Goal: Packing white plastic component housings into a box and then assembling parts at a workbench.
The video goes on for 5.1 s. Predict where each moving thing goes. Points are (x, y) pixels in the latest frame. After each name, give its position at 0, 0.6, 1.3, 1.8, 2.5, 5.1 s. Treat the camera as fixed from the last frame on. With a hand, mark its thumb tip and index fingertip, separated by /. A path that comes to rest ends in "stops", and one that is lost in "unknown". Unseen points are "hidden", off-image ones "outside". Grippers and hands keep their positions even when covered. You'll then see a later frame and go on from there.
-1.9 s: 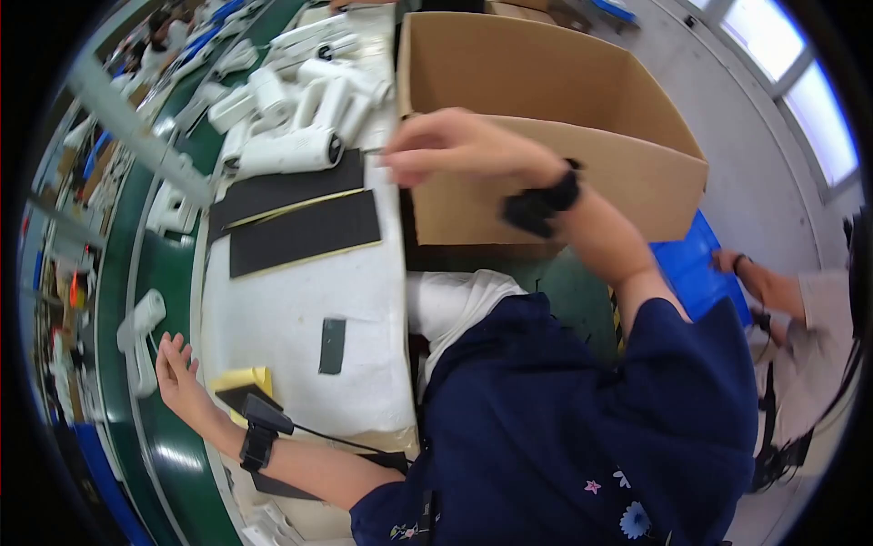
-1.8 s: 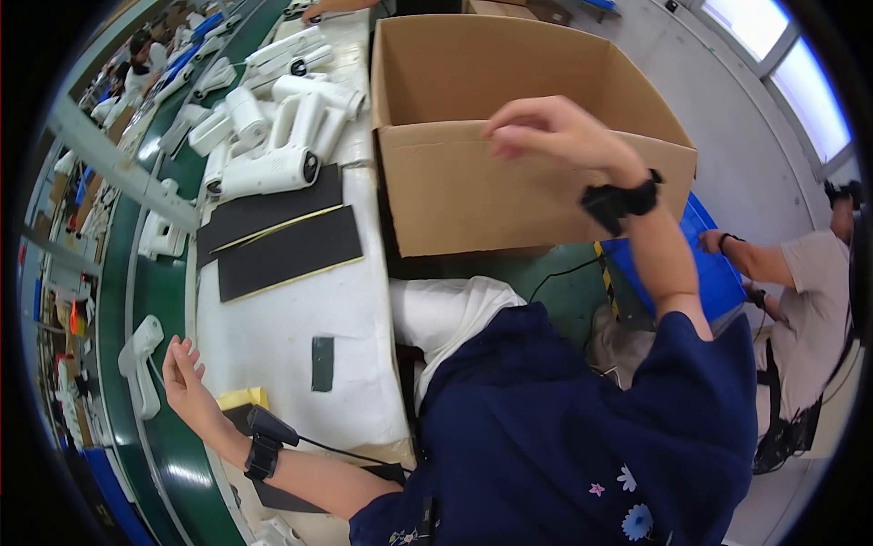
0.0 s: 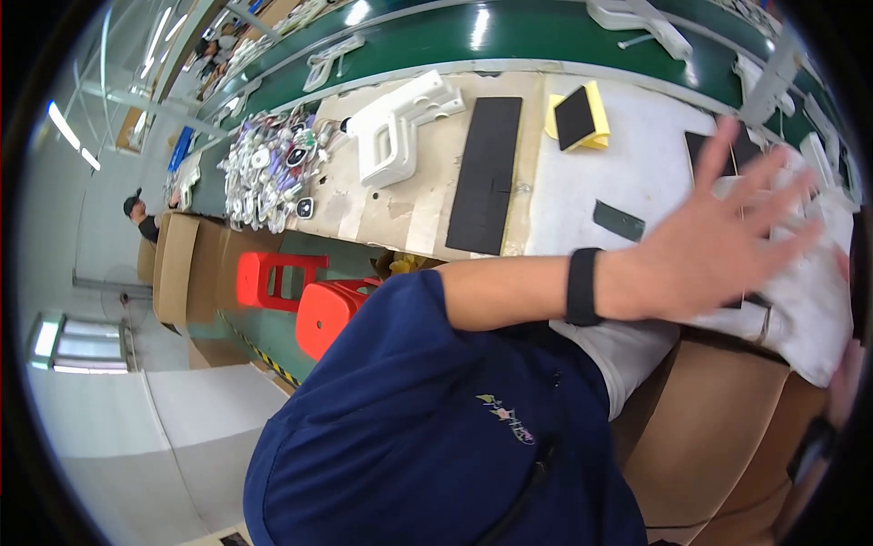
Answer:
open empty cardboard box: (723, 444) (723, 444) (723, 444) (723, 444) (736, 515) hidden
white plastic housing cover: (402, 116) (358, 95) outside hidden hidden hidden
left hand: (753, 265)/(795, 230) (344, 120)/(349, 115) (504, 43)/(475, 20) (826, 340)/(807, 338) unknown
right hand: (840, 274)/(824, 241) (718, 104)/(703, 102) (839, 330)/(837, 329) unknown

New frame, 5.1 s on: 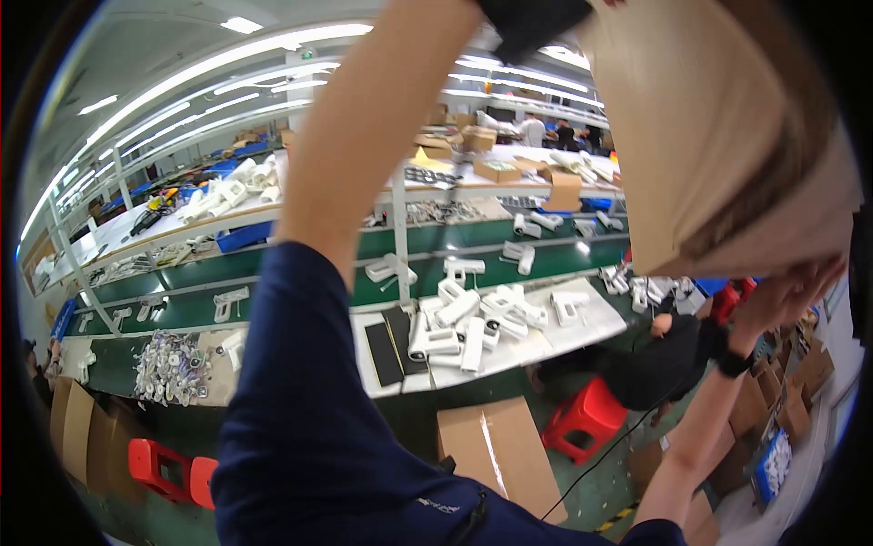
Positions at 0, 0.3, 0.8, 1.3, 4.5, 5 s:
open empty cardboard box: (723, 136) (716, 138) outside outside hidden hidden
left hand: outside (711, 32)/(693, 42) outside outside (783, 457)/(781, 464) (775, 447)/(772, 455)
right hand: (812, 265)/(833, 247) (779, 295)/(801, 275) outside outside unknown

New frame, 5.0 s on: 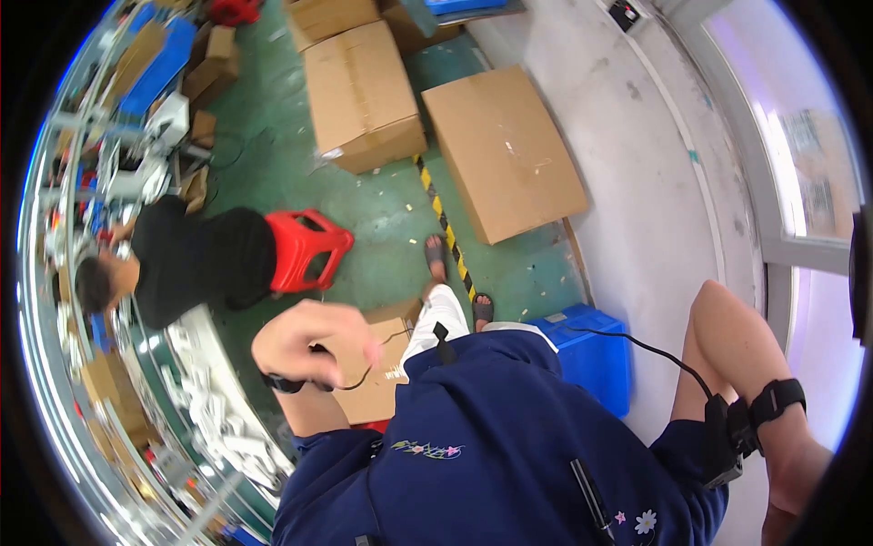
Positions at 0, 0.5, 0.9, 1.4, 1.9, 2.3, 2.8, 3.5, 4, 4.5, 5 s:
large taped cardboard box: (505, 153) (505, 153) (502, 156) (502, 182) (498, 202) (487, 240) (467, 291) (406, 387) (365, 379) (376, 395) (375, 411)
left hand: (349, 384)/(374, 354) (434, 52)/(432, 61) (475, 71)/(461, 65) (475, 79)/(465, 92) (451, 102)/(446, 114) (373, 212)/(380, 224) (393, 430)/(405, 417) (290, 488)/(298, 476) (325, 492)/(320, 487) (320, 499)/(319, 496) (338, 508)/(335, 508)

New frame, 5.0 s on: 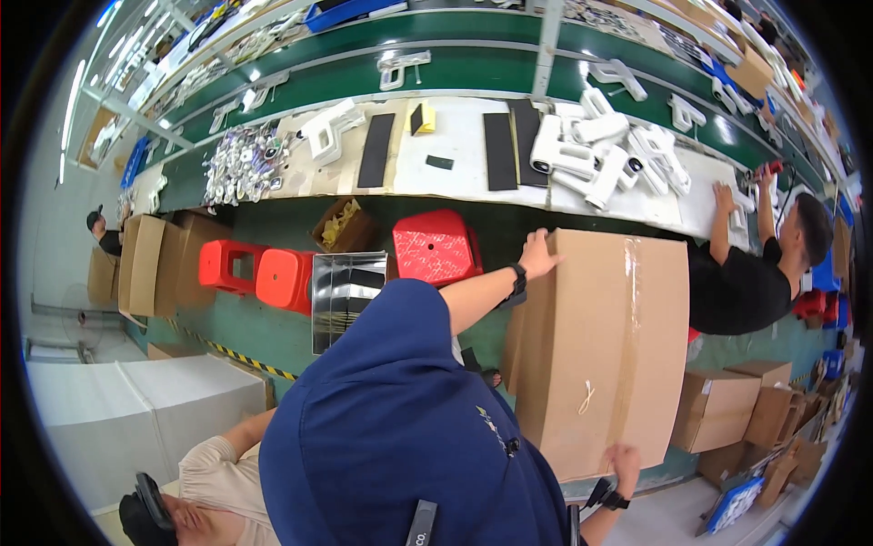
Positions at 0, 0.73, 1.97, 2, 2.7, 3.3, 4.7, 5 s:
large taped cardboard box: (607, 348) (615, 292) stops
yellow backing sheet with black foam pads: (421, 119) (421, 119) (409, 120) (410, 120) (418, 141) (414, 135) (395, 168) (408, 158)
white plastic housing cover: (330, 130) (330, 130) (330, 130) (330, 130) (330, 130) (330, 130) (438, 49) (440, 55)
white housing base with wired parts: (398, 68) (398, 68) (398, 68) (398, 68) (398, 68) (398, 68) (398, 68) (438, 56)
small black foam pad: hidden hidden (388, 63) (389, 63) (421, 50) (418, 43) hidden hidden
left hand: (562, 256)/(546, 234) (372, 180)/(376, 183) (389, 65)/(388, 66) (389, 65)/(388, 66) (399, 93)/(400, 99) (396, 86)/(396, 91) (381, 124)/(382, 130) (396, 114)/(397, 120)
right hand: (618, 443)/(612, 455) (420, 122)/(439, 118) (394, 64)/(392, 68) (395, 64)/(393, 68) (422, 52)/(421, 48) (414, 63)/(404, 57) (447, 41)/(435, 30) (452, 48)/(439, 38)

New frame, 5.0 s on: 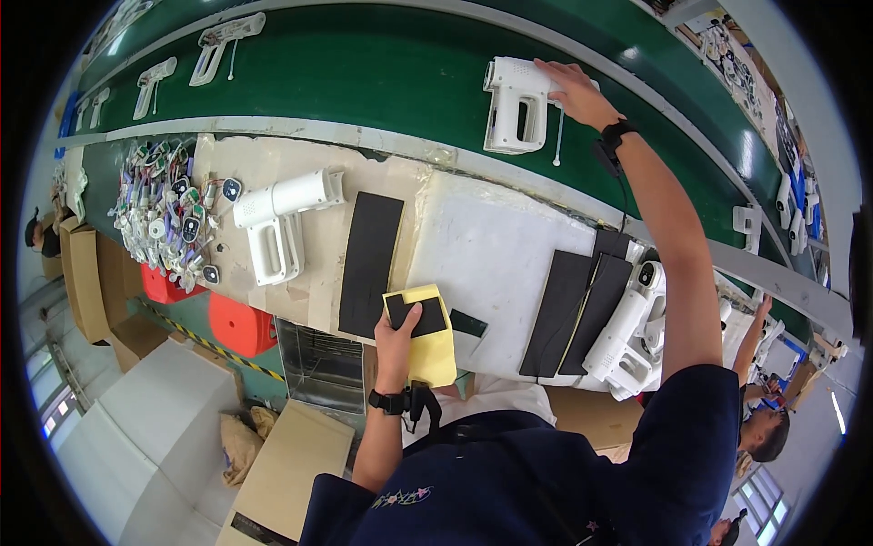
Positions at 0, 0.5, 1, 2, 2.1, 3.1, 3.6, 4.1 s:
yellow backing sheet with black foam pads: (423, 333) (428, 335) (427, 335) (457, 318) (461, 315) (433, 358) (463, 340) (490, 416)
white plastic housing cover: (522, 97) (532, 99) (544, 102) (550, 112) (615, 102) stops
white housing base with wired parts: (520, 105) (532, 108) (542, 110) (550, 119) (611, 107) stops
left hand: (418, 306)/(416, 303) (422, 309)/(420, 307) (424, 309)/(421, 308) (445, 296)/(440, 295) (447, 293)/(442, 293) (416, 298)/(408, 268) (466, 285)/(428, 266) (535, 452)/(543, 436)
right hand: (553, 94)/(536, 61) (566, 97)/(550, 64) (575, 101)/(559, 69) (585, 102)/(573, 77) (585, 86)/(575, 73) (594, 407)/(591, 393) (553, 542)/(554, 532) (510, 539)/(510, 535)

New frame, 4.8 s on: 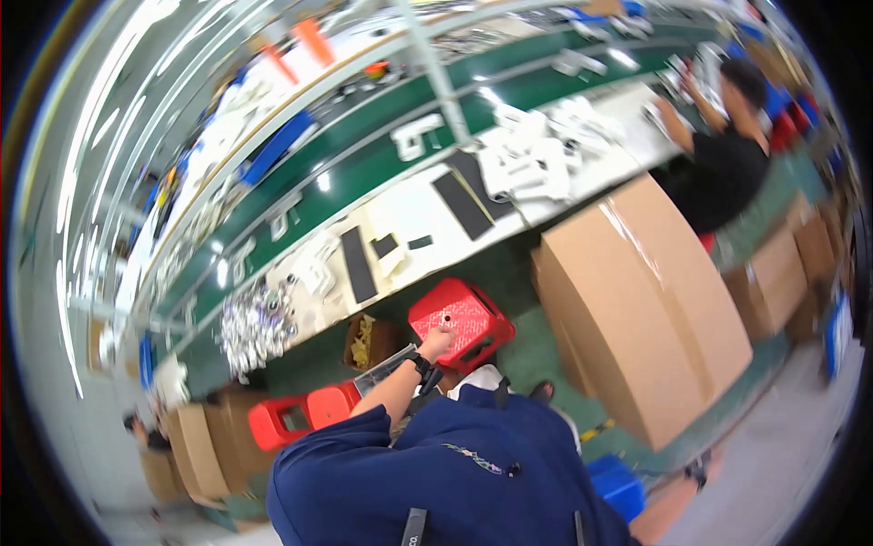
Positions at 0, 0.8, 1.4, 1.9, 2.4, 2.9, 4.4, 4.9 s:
black utility knife: hidden hidden (498, 144) (630, 163) (619, 169) (621, 175) (644, 175) (664, 218)
left hand: (454, 331)/(458, 332) (410, 29)/(398, 13) (499, 142)/(498, 139) (579, 215)/(574, 198) (601, 213)/(588, 202) (600, 211)/(589, 208) (605, 205)/(591, 202) (603, 202)/(599, 202)
right hand: (717, 438)/(710, 425) (584, 229)/(587, 231) (488, 151)/(494, 154) (628, 164)/(631, 164) (623, 169)/(617, 165) (628, 173)/(620, 170) (647, 182)/(648, 175) (667, 224)/(665, 215)

